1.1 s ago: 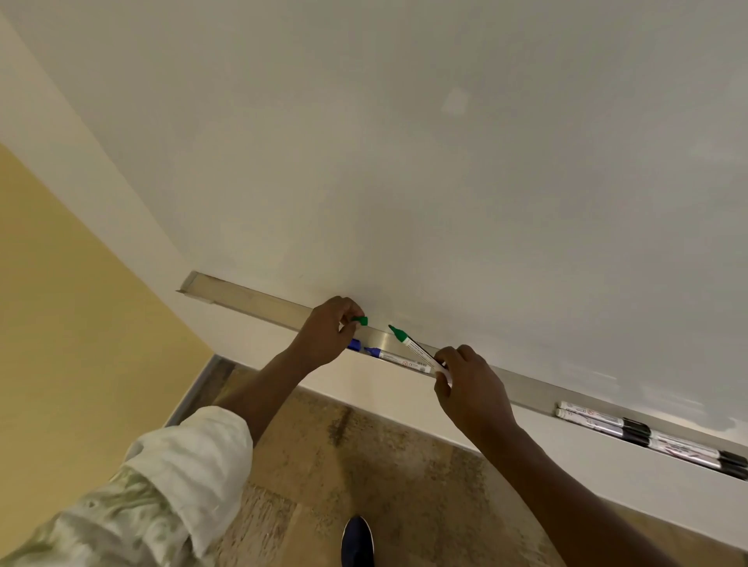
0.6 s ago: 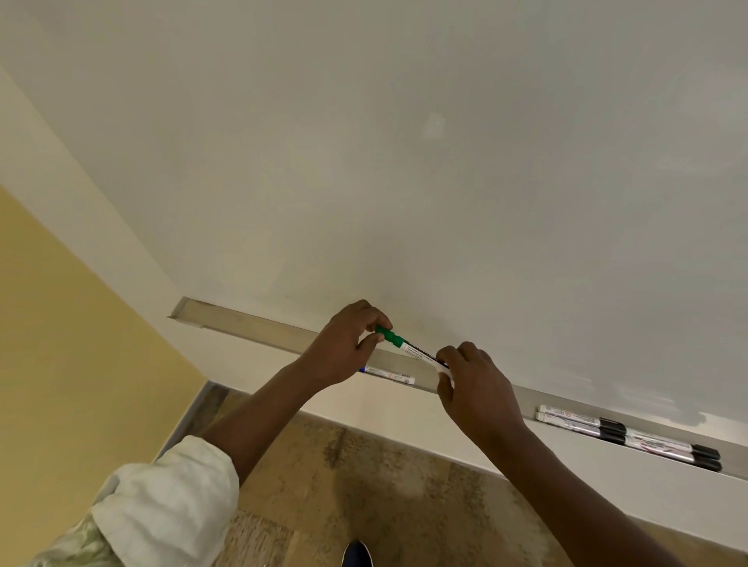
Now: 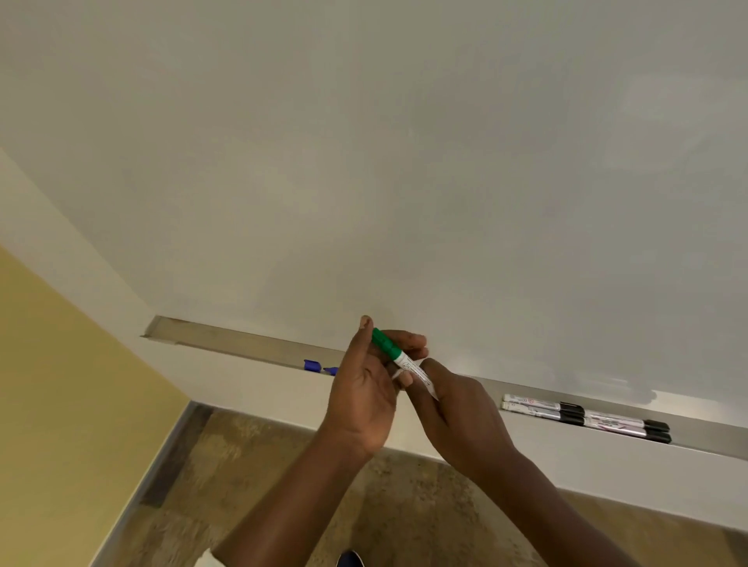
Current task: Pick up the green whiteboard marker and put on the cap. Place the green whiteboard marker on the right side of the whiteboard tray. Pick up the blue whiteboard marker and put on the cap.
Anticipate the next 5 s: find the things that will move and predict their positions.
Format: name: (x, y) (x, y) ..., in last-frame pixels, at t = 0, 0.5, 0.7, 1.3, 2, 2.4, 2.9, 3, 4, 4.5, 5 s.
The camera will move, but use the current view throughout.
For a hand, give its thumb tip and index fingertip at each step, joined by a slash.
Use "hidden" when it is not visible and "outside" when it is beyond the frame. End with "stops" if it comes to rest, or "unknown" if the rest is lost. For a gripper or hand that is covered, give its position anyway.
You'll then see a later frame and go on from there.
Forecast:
green whiteboard marker: (410, 366) (405, 379) (409, 379) (443, 382) (464, 400) stops
green marker cap: (385, 343) (380, 359) (385, 358) (445, 354) (486, 402) (490, 402) stops
blue whiteboard marker: (333, 372) (333, 372) (333, 372) (333, 372) (333, 372) (333, 372) (333, 372) (333, 372) (378, 363) (416, 354) (431, 363)
blue marker cap: (312, 366) (312, 366) (312, 366) (312, 366) (312, 366) (312, 366) (312, 366) (313, 364) (318, 340) (366, 325) (389, 337)
left hand: (370, 324)/(422, 341) (371, 337)/(439, 382) (378, 334)/(444, 382) (447, 378)/(452, 383) (455, 398)/(465, 387) (463, 403)/(471, 385) (371, 372)/(369, 355) (336, 375)/(337, 357) (314, 344)/(322, 335) (354, 315)/(360, 313) (370, 316)/(387, 325)
right hand: (407, 377)/(413, 392) (411, 388)/(398, 373) (408, 384)/(400, 377) (455, 422)/(458, 412) (494, 451)/(505, 413) (496, 466)/(507, 417) (447, 443)/(452, 394) (419, 426)/(422, 381) (387, 377)/(387, 375) (419, 366)/(418, 363) (422, 368)/(429, 370)

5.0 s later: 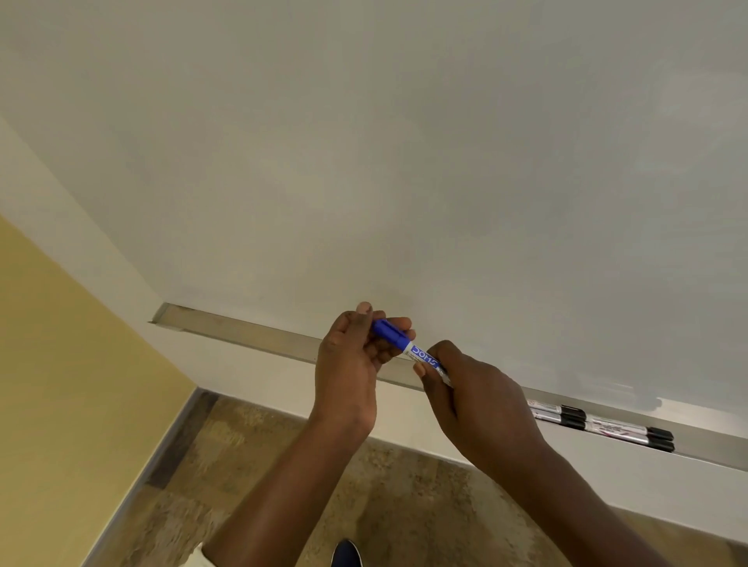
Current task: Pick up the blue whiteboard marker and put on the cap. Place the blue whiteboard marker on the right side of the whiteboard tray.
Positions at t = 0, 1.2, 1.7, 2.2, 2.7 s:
blue whiteboard marker: (428, 359) (425, 366) (446, 369) (470, 386) (482, 390)
blue marker cap: (388, 332) (416, 333) (462, 366) (484, 390) (495, 393)
left hand: (370, 310)/(387, 319) (417, 366)/(436, 369) (441, 372)/(440, 372) (455, 385)/(462, 384) (481, 409)/(475, 380)
right hand: (419, 364)/(427, 366) (422, 382)/(412, 378) (490, 433)/(526, 398) (503, 456)/(538, 418) (511, 448)/(545, 413)

